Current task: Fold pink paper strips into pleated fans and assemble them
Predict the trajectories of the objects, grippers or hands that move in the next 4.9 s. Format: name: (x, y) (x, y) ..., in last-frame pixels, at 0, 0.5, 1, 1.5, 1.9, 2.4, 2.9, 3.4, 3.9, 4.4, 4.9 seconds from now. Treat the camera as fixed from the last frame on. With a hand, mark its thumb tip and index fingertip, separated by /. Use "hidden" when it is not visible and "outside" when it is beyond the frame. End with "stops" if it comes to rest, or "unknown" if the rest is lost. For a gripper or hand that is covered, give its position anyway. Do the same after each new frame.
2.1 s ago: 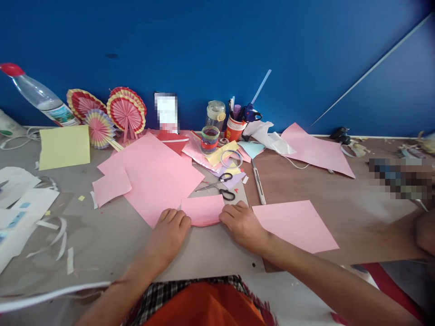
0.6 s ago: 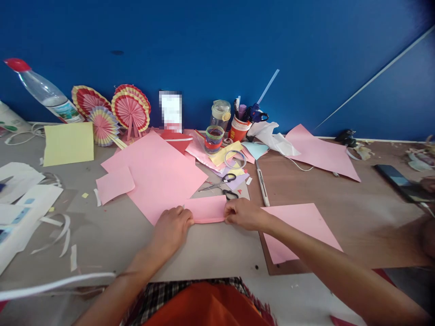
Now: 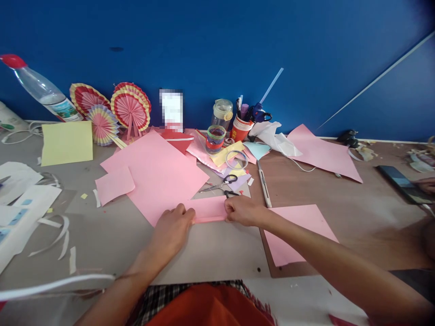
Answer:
pleated pink paper strip with red and yellow edges: (207, 209) (208, 209) (207, 210) (204, 216) (209, 193) (208, 193) (211, 199) (213, 204) (212, 208) (211, 198) (211, 193)
left hand: (188, 218)/(189, 222) (183, 223)/(189, 227) (182, 222)/(188, 226) (185, 218)/(190, 223) (203, 203)/(199, 185) (203, 185)/(204, 180) (204, 184)/(206, 177) (207, 187)/(208, 178) (204, 185)/(204, 184) (199, 182)/(198, 180) (198, 182)/(196, 178)
right hand: (229, 220)/(233, 217) (231, 216)/(232, 220) (229, 217)/(231, 218) (210, 221)/(207, 205) (215, 196)/(214, 198) (212, 191)/(213, 197) (215, 190)/(216, 200) (218, 191)/(220, 201) (212, 195)/(215, 197) (227, 194)/(228, 202) (226, 194)/(222, 193)

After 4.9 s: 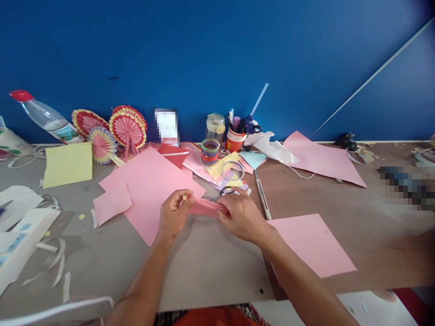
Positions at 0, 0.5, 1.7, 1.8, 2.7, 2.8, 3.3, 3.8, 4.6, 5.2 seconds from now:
pleated pink paper strip with red and yellow edges: (207, 208) (211, 225) (210, 215) (211, 213) (211, 214) (211, 213) (210, 216) (212, 234) (209, 246) (208, 248)
left hand: (193, 198)/(191, 194) (201, 203)/(201, 201) (198, 205)/(202, 208) (195, 204)/(198, 206) (189, 210)/(190, 215) (188, 211)/(190, 216) (189, 218)/(194, 218) (180, 224)/(186, 229) (180, 233)/(186, 239) (180, 244)/(191, 243)
right hand: (221, 209)/(218, 208) (218, 218)/(207, 211) (219, 208)/(217, 211) (222, 210)/(220, 209) (228, 219)/(224, 203) (230, 217)/(227, 204) (239, 205)/(235, 212) (238, 216)/(232, 223) (234, 229)/(231, 235) (236, 244)/(233, 246)

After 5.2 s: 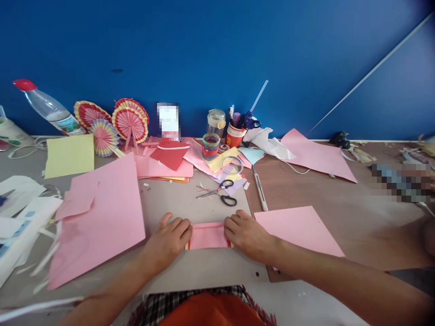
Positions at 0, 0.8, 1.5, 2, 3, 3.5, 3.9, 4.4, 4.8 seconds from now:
pleated pink paper strip with red and yellow edges: (208, 235) (210, 236) (209, 237) (210, 238) (207, 227) stops
large pink paper sheet: (101, 217) (101, 217) (101, 217) (101, 217) (110, 217) (121, 207) (129, 199) (161, 168) (156, 175)
left hand: (182, 231)/(192, 231) (186, 226)/(189, 231) (184, 226)/(191, 231) (188, 227)/(194, 234) (158, 196)/(161, 192) (169, 190)/(166, 189) (165, 181)/(169, 182) (197, 162)/(199, 166) (200, 195)/(205, 188)
right hand: (234, 232)/(231, 234) (229, 222)/(227, 219) (235, 228)/(229, 227) (232, 224)/(229, 228) (228, 217)/(227, 220) stops

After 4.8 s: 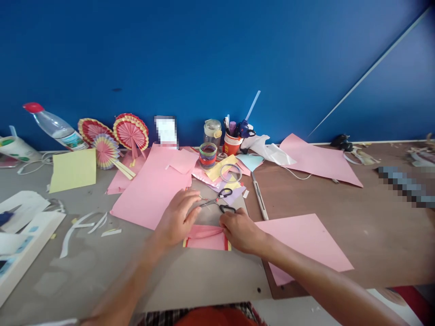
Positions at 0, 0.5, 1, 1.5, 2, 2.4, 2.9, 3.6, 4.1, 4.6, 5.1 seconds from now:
pleated pink paper strip with red and yellow edges: (207, 237) (207, 239) (206, 237) (203, 222) (203, 232) (201, 231) (201, 228) (201, 224) (202, 222) (204, 227) (206, 237)
left hand: (197, 207)/(202, 199) (193, 237)/(196, 228) (187, 228)/(187, 232) (177, 229)/(184, 232) (184, 241)/(184, 247) (181, 240)/(182, 248) (178, 237)/(182, 241) (177, 237)/(187, 229) (180, 234)/(187, 236) (180, 230)/(185, 235) (187, 240)/(190, 243)
right hand: (229, 227)/(226, 230) (230, 227)/(227, 231) (229, 226)/(228, 230) (233, 223)/(226, 227) (225, 234)/(225, 241) (224, 232)/(224, 237) (227, 230)/(224, 235) (230, 231)/(223, 233) (224, 230)/(223, 231) (226, 224)/(224, 226) (230, 228)/(228, 232)

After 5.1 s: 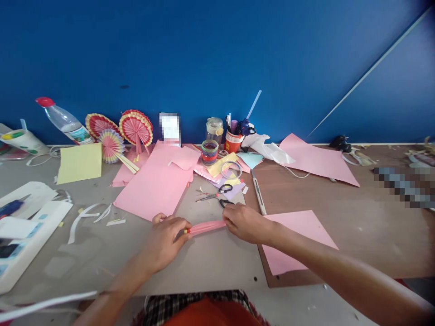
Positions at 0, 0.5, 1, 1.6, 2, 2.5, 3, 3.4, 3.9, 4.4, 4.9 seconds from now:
pleated pink paper strip with red and yellow edges: (207, 227) (207, 231) (205, 227) (207, 240) (207, 240) (207, 245) (207, 245) (209, 254) (213, 256) (214, 251) (213, 249)
left hand: (188, 229)/(191, 232) (189, 233)/(192, 238) (181, 225)/(189, 230) (188, 232)/(187, 239) (183, 238)/(188, 243) (181, 251)/(190, 247) (188, 235)/(187, 245) (187, 237)/(190, 238) (199, 251)/(201, 244) (193, 244)/(198, 247) (194, 242)/(198, 246)
right hand: (229, 220)/(227, 224) (231, 221)/(229, 225) (226, 220)/(227, 223) (225, 225)/(226, 229) (228, 229)/(228, 235) (236, 253)/(227, 244) (228, 230)/(225, 238) (228, 231)/(226, 236) (227, 230)/(227, 236) (228, 231)/(230, 238) (224, 238)/(224, 238)

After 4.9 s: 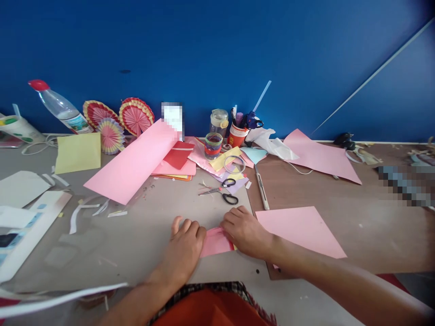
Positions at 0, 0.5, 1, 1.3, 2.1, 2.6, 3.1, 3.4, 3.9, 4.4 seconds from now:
pleated pink paper strip with red and yellow edges: (215, 242) (211, 238) (211, 242) (211, 242) (209, 244) (210, 249) (209, 213) (208, 214) stops
left hand: (196, 235)/(200, 239) (189, 231)/(193, 236) (189, 241)/(194, 244) (182, 250)/(195, 242) (186, 238)/(189, 243) (185, 242)/(190, 248) (188, 214)/(193, 217) (184, 221)/(192, 225) (191, 229)/(194, 226) (189, 223)/(192, 229)
right hand: (226, 232)/(226, 232) (231, 227)/(228, 231) (234, 237)/(231, 241) (237, 240)/(231, 241) (234, 235)/(229, 234) (231, 240)/(229, 240) (232, 209)/(230, 215) (232, 216)/(230, 222) (225, 217)/(228, 225) (226, 218)/(226, 223)

